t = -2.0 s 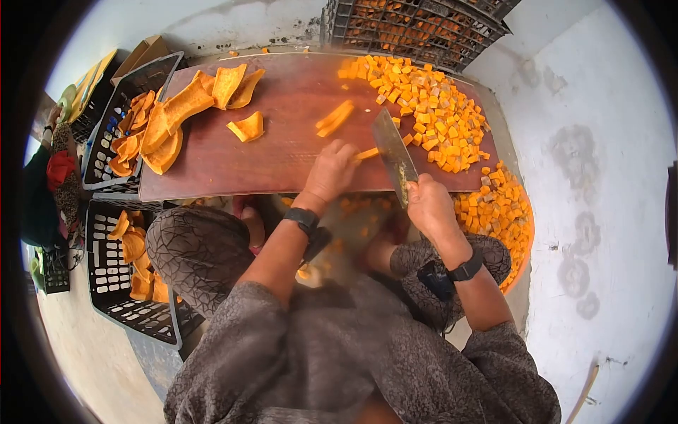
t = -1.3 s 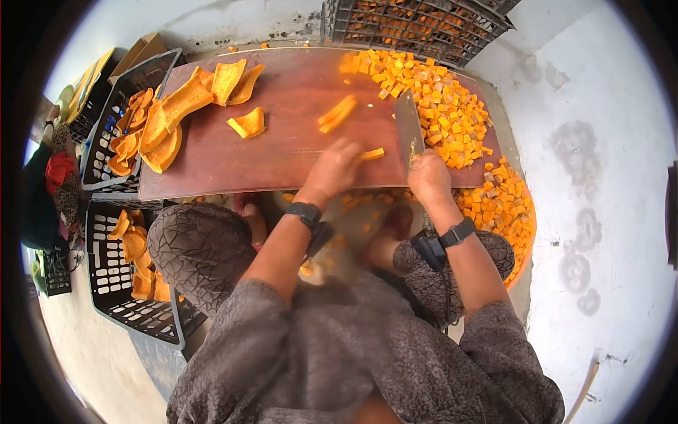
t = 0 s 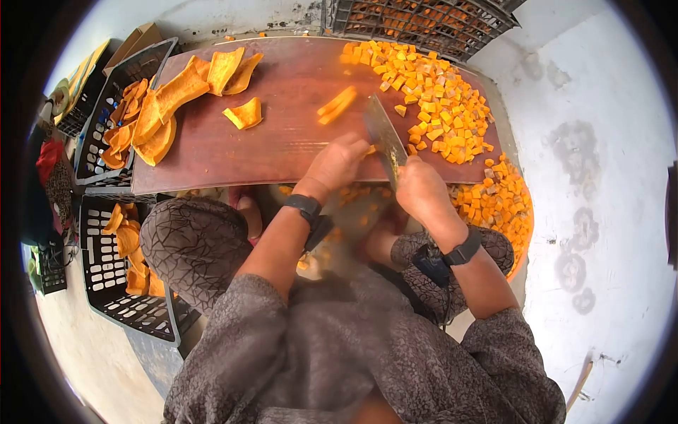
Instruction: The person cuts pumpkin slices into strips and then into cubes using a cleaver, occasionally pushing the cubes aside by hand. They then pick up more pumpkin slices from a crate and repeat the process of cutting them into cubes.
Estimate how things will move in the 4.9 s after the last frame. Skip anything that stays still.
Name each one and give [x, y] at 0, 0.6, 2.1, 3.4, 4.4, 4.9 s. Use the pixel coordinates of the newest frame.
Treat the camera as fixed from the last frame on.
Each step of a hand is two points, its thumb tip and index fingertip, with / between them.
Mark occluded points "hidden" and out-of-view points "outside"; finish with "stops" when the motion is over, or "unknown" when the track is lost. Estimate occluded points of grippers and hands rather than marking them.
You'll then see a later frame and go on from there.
steel cleaver: [387, 138] [384, 123] [412, 114] [410, 133] [399, 118] [390, 111]
pumpkin strip: [334, 103] [334, 103] [334, 103] [370, 140] [366, 141] [364, 141]
left hand: [361, 155]/[369, 149] [358, 154]/[364, 149] [366, 154]/[372, 148] [351, 147]/[353, 141] stops
right hand: [399, 169]/[407, 173] [392, 156]/[398, 157] [411, 142]/[415, 150] [424, 165]/[432, 172] [413, 150]/[419, 153] [397, 150]/[402, 149]

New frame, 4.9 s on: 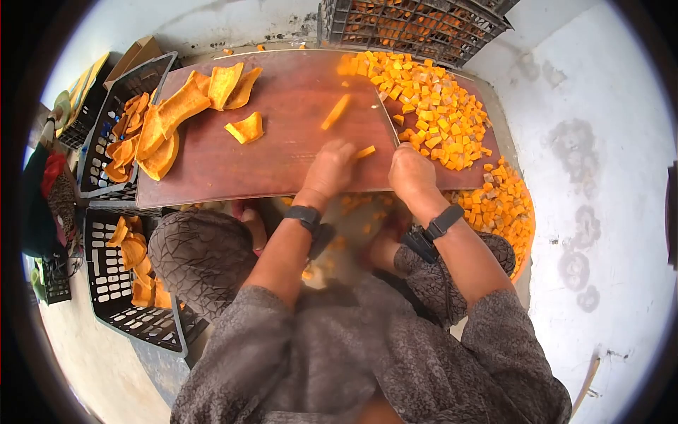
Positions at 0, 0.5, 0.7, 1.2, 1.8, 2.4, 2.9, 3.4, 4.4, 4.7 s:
steel cleaver: [388, 122] [379, 131] [374, 124] [390, 122] [399, 120] [379, 122] [380, 128] [380, 123] [397, 132] [397, 139]
left hand: [353, 158]/[353, 155] [352, 155]/[352, 152] [350, 155]/[353, 151] [359, 159]/[356, 149] [363, 154]/[364, 151] [363, 157]/[365, 150] [361, 155]/[364, 148] [362, 155]/[363, 148] [334, 129]/[337, 133] [293, 176]/[294, 199]
right hand: [397, 159]/[402, 158] [390, 167]/[398, 167] [388, 156]/[396, 159] [402, 155]/[404, 156] [407, 147]/[414, 148] [389, 152]/[395, 155] [390, 162]/[397, 164] [388, 154]/[395, 157] [404, 141]/[399, 151] [405, 156]/[413, 166]

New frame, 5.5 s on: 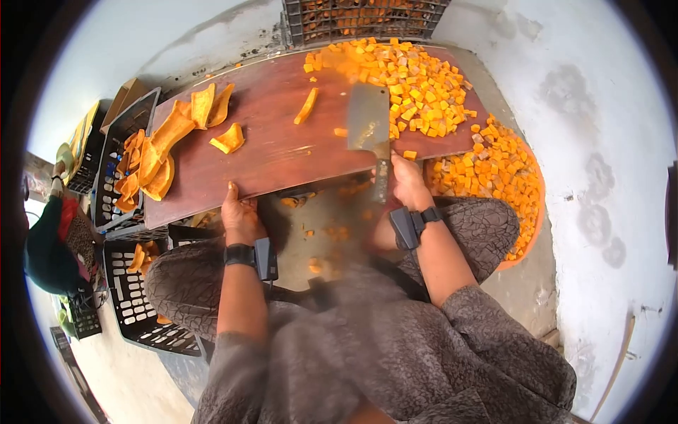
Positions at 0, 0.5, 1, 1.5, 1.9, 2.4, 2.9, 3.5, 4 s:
steel cleaver: [369, 122] [369, 122] [369, 122] [371, 124] [396, 77] [433, 24] [413, 53] [420, 56] [412, 79]
left hand: [229, 180]/[233, 182] [232, 186]/[233, 185] [231, 184]/[252, 188] [252, 134]/[257, 154] [229, 72]/[240, 83] [276, 23]/[276, 34] [325, 67]/[322, 57] [350, 100]/[352, 86] [341, 142]/[348, 129]
right hand: [391, 152]/[380, 154] [395, 156]/[385, 153] [395, 158]/[382, 166] [386, 157]/[380, 164] [409, 140]/[405, 149] [432, 68]/[430, 77] [419, 77]/[416, 88] [427, 85]/[420, 96] [413, 108]/[411, 117]

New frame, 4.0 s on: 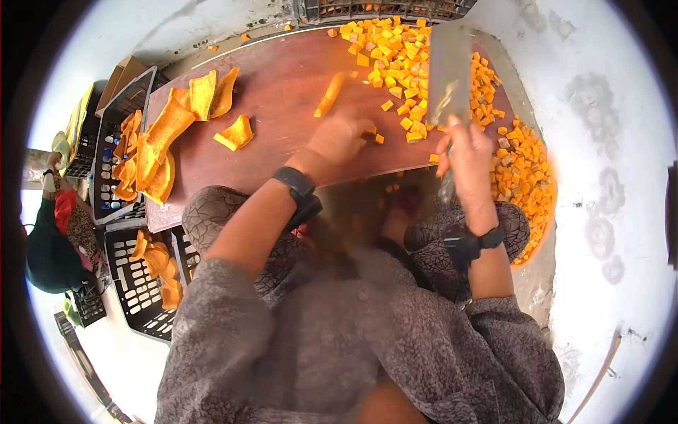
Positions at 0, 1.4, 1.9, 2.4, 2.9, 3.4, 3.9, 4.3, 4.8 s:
steel cleaver: [449, 79] [390, 123] [386, 119] [370, 128] [360, 107] [384, 116] [377, 156] [396, 121] [375, 123]
pumpkin strip: [370, 130] [365, 144] [365, 143] hidden hidden hidden hidden hidden hidden
pumpkin strip: [329, 94] [329, 94] [329, 94] [329, 94] [329, 94] [329, 95] [328, 113] [346, 134] [355, 139]
left hand: [362, 140]/[371, 126] [359, 152]/[362, 145] [359, 149]/[360, 144] [355, 146]/[356, 141] [357, 156]/[355, 144] [324, 113]/[330, 91] [315, 125]/[318, 110] [325, 153]/[333, 136] [336, 157]/[340, 146]
right hand: [452, 120]/[447, 129] [395, 162]/[401, 160] [396, 156]/[404, 159] [385, 171]/[397, 173] [369, 149]/[382, 152] [392, 155]/[398, 161] [395, 195]/[402, 196] [408, 158]/[415, 163] [389, 161]/[404, 162]

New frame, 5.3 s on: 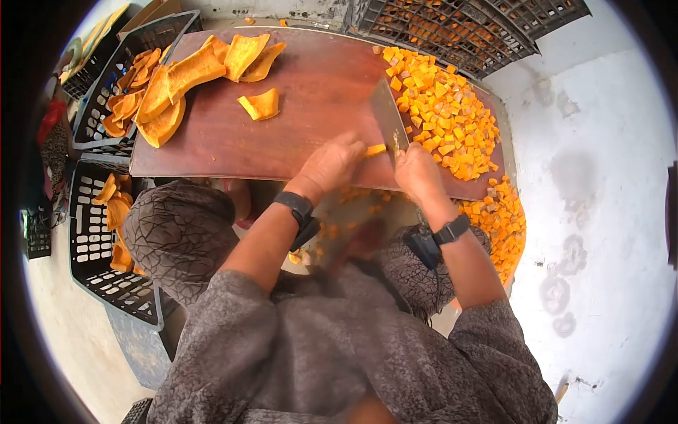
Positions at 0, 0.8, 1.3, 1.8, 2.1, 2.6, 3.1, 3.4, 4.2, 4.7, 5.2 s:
steel cleaver: [390, 120] [400, 114] [391, 108] [375, 121] [376, 114] [395, 106] [380, 120] [389, 106] [396, 114] [377, 97] [357, 138]
left hand: [356, 159]/[360, 152] [357, 157]/[360, 151] [359, 155]/[364, 148] [361, 151]/[367, 149] [360, 147]/[371, 144] [358, 150]/[365, 143] [365, 147]/[368, 144] [366, 148]/[367, 144] [366, 150]/[368, 144] [365, 151]/[370, 145] [256, 93]/[247, 85]
right hand: [400, 150]/[407, 157] [403, 140]/[408, 146] [395, 145]/[404, 146] [386, 155]/[396, 159] [382, 148]/[391, 151] [397, 136]/[406, 138] [387, 155]/[397, 158] [389, 136]/[397, 143] [404, 146]/[411, 154] [379, 136]/[390, 138] [373, 167]/[381, 173]

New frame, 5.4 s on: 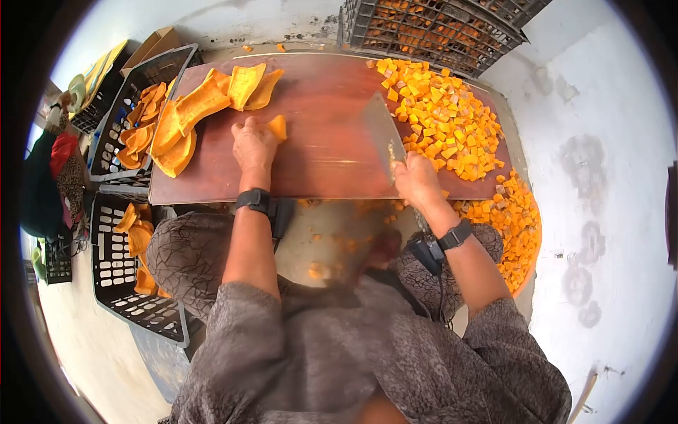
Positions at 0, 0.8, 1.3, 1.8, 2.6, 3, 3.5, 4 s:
steel cleaver: [385, 136] [424, 135] [430, 122] [400, 158] [397, 157] [389, 149] [384, 139] [382, 130]
small curved pumpkin slice: [273, 129] [350, 152] [378, 167] [379, 172] stops
left hand: [265, 127]/[260, 123] [350, 165]/[349, 141] [375, 186]/[372, 156] [371, 181]/[374, 166] [372, 184]/[380, 173] stops
right hand: [396, 163]/[403, 168] [441, 167]/[449, 164] [443, 150]/[444, 152] [413, 189]/[423, 192] [415, 187]/[421, 190] [405, 178]/[414, 183] [400, 169]/[408, 172] [395, 159]/[403, 161]

